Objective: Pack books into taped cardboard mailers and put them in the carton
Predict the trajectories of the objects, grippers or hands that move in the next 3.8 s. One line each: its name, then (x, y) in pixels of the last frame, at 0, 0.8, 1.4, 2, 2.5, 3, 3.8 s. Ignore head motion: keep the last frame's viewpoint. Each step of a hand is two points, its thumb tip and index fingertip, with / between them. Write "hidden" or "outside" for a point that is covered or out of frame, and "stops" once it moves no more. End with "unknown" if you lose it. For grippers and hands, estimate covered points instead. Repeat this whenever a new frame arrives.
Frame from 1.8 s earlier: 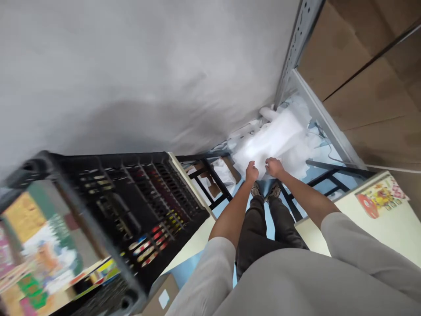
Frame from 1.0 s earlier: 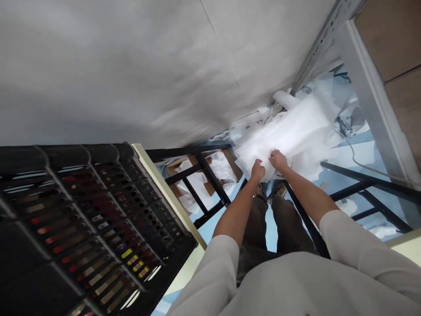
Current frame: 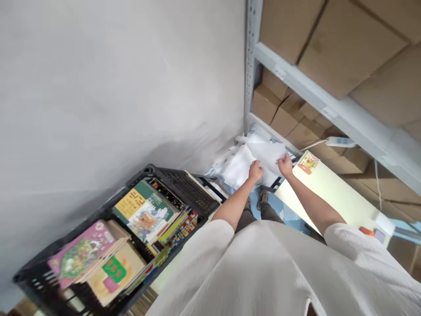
white foam wrap sheet: (268, 159) (309, 201) (307, 202) (303, 200) stops
small colorful book: (309, 162) (309, 162) (309, 162) (309, 162) (305, 163) (305, 163) (313, 197)
left hand: (259, 169)/(261, 163) (294, 201)/(297, 194) (293, 202)/(296, 196) (295, 184)/(299, 175) (287, 182)/(297, 174) (287, 182)/(297, 173) (299, 197)/(304, 189)
right hand: (280, 159)/(279, 156) (324, 210)/(325, 204) (318, 212)/(315, 206) (308, 185)/(308, 180) (303, 174)/(305, 172) (303, 172)/(305, 172) (309, 205)/(309, 205)

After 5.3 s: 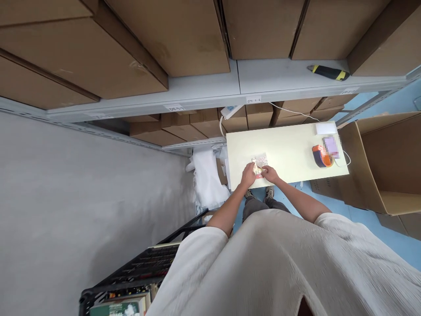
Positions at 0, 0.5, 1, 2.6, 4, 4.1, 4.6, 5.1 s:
white foam wrap sheet: (261, 169) (261, 167) (264, 166) (262, 165) (251, 165) (251, 165) (249, 164) (236, 150)
small colorful book: (260, 166) (260, 165) (263, 164) (261, 164) (251, 164) (250, 164) (248, 163) (235, 149)
left hand: (252, 173)/(256, 163) (256, 177)/(260, 166) (263, 174)/(265, 165) (260, 173)/(259, 165) (245, 171)/(241, 164) (244, 171)/(241, 164) (244, 172)/(244, 165) (237, 163)/(238, 155)
right hand: (262, 173)/(261, 169) (268, 169)/(268, 166) (269, 167)/(270, 167) (269, 167)/(269, 165) (259, 168)/(258, 165) (259, 168)/(258, 165) (257, 169)/(259, 164) (245, 154)/(248, 150)

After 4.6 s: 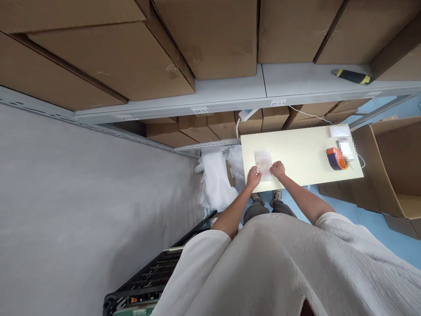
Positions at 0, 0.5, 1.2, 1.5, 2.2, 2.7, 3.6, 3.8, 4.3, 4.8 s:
white foam wrap sheet: (264, 165) (252, 152) (251, 150) (251, 150) (254, 147) stops
small colorful book: (263, 164) (251, 150) (251, 149) (251, 149) stops
left hand: (259, 174)/(258, 167) (252, 165)/(253, 157) (251, 164)/(251, 156) (253, 167)/(252, 158) (261, 204)/(254, 194) (243, 295)/(228, 290) outside outside outside outside
right hand: (272, 170)/(274, 166) (260, 156)/(262, 152) (262, 155)/(261, 153) (268, 157)/(267, 156) (268, 187)/(267, 184) (235, 281)/(232, 276) outside outside outside outside

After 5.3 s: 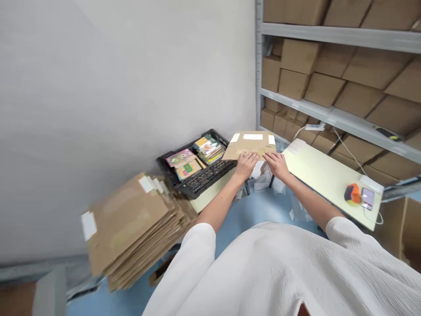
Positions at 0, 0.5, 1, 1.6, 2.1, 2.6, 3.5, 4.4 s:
cardboard mailer with white labels: (251, 145) (308, 150) (322, 153) (313, 160) (312, 164) stops
left hand: (254, 161)/(261, 157) (302, 161)/(310, 162) (309, 158)/(316, 161) (300, 160)/(306, 162) (298, 166)/(299, 165) (298, 170)/(298, 167) (300, 158)/(301, 155) (302, 156)/(299, 150)
right hand: (267, 162)/(261, 155) (313, 168)/(309, 161) (317, 168)/(315, 162) (315, 167)/(314, 165) (328, 170)/(326, 169) (327, 172)/(326, 170) (326, 179)/(329, 179) (326, 175)/(332, 176)

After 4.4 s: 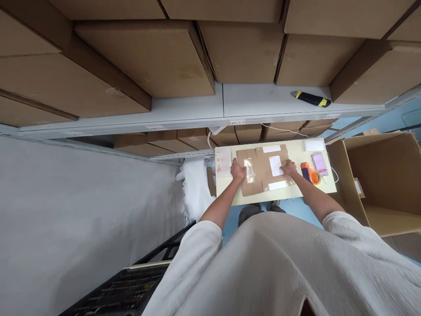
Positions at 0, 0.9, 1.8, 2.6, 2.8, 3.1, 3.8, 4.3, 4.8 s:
cardboard mailer with white labels: (264, 169) (276, 157) (277, 168) (278, 167) (280, 168) (276, 168) (272, 173) stops
left hand: (245, 166)/(236, 158) (246, 152)/(246, 148) (252, 164)/(254, 155) (263, 169)/(257, 151) (267, 170)/(262, 152) (261, 170)/(255, 152) (257, 174)/(253, 159) (274, 178)/(275, 168) (273, 177)/(273, 168)

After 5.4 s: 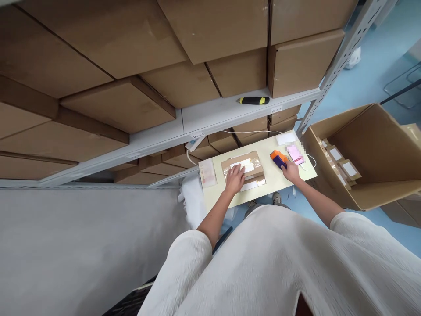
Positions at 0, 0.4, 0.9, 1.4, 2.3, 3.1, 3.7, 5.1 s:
orange and blue tape dispenser: (279, 160) (250, 149) (237, 157) (253, 156) (248, 156) (246, 158) (233, 166) (222, 168)
left hand: (247, 175)/(246, 167) (246, 175)/(246, 167) (245, 175)/(245, 167) (243, 176)/(245, 169) (239, 161)/(237, 151) (236, 158)/(229, 154) (226, 166)/(217, 165) (226, 172)/(221, 170)
right hand: (281, 165)/(282, 164) (261, 150)/(261, 151) (245, 162)/(251, 154) (260, 162)/(261, 153) (256, 161)/(259, 155) (257, 162)/(258, 156) (249, 167)/(248, 160) (242, 167)/(242, 160)

